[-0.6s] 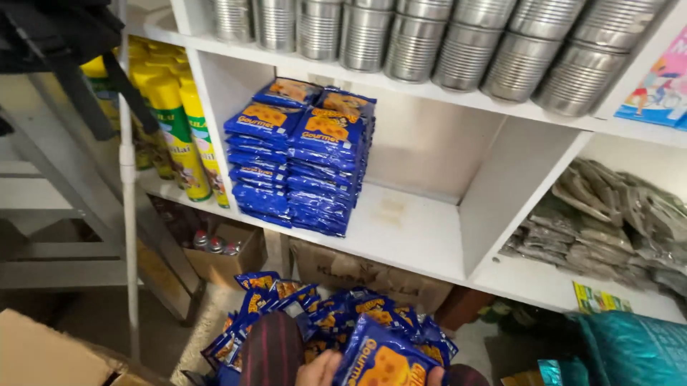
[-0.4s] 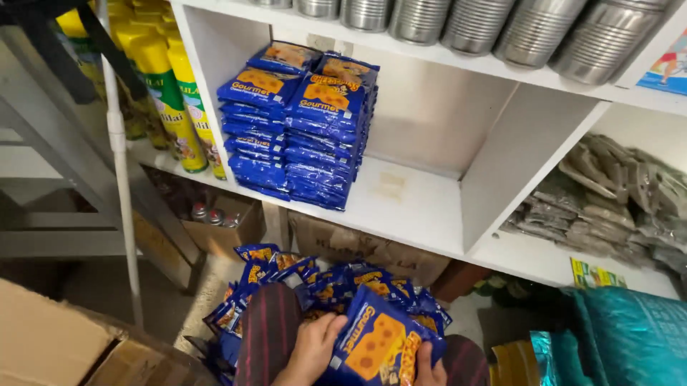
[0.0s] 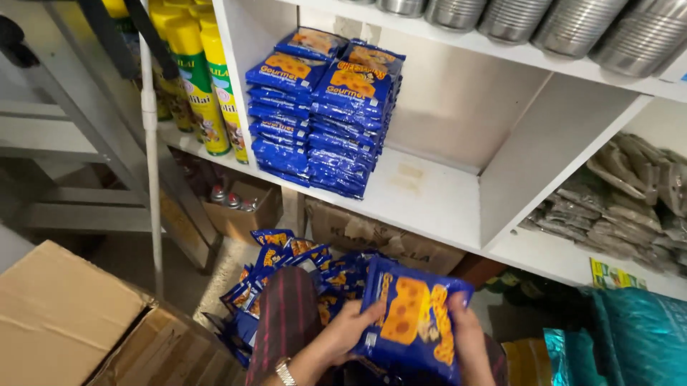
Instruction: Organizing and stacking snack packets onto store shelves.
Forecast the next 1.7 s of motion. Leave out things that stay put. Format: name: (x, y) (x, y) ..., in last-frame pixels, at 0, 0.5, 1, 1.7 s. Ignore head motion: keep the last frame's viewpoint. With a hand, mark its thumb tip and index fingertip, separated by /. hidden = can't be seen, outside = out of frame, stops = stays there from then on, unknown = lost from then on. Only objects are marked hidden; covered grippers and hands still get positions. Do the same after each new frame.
blue cheese powder packets: (414, 320) (411, 286) (392, 306) (433, 211)
left hand: (380, 301)/(390, 310) (363, 277)/(375, 281) (380, 290)/(382, 289) (416, 218)/(392, 195)
right hand: (470, 300)/(443, 298) (439, 285)/(422, 280) (415, 308)/(423, 288) (480, 226)/(492, 225)

